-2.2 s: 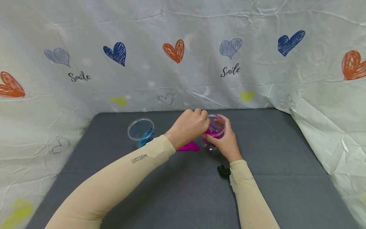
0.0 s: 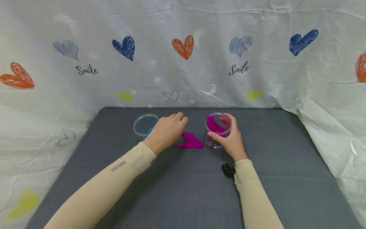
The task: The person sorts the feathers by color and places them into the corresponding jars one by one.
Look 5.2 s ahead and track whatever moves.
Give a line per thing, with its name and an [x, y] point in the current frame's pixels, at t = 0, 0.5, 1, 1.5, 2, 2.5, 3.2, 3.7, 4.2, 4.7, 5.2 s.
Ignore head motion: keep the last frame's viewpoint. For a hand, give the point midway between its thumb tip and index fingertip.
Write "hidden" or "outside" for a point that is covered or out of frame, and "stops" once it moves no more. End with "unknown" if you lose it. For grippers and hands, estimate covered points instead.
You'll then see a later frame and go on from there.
magenta feather: [192, 139] [192, 139] [192, 139] [193, 139] [191, 138] [190, 128] [200, 118] [209, 117] [215, 123] [216, 126] [218, 127]
left hand: [169, 125] [171, 128] [174, 133] [175, 134] [171, 132] [168, 122] [177, 113] [184, 110] [195, 116] [199, 122] [201, 124]

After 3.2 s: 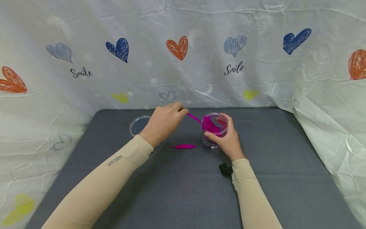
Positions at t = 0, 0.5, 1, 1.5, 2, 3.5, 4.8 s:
magenta feather: [195, 118] [204, 117] [210, 123] [212, 126] [213, 127] [210, 125] [210, 125]
left hand: [173, 114] [180, 111] [191, 117] [195, 122] [197, 125] [167, 129] [163, 146]

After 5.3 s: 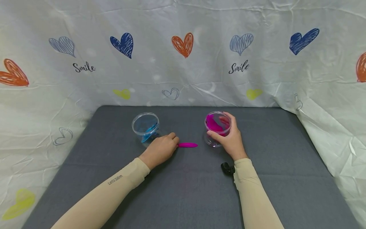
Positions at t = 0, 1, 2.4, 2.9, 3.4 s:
slim magenta feather: [187, 145] [188, 125] [218, 122] [220, 125] [221, 127]
left hand: [167, 144] [165, 126] [194, 118] [199, 123] [201, 123]

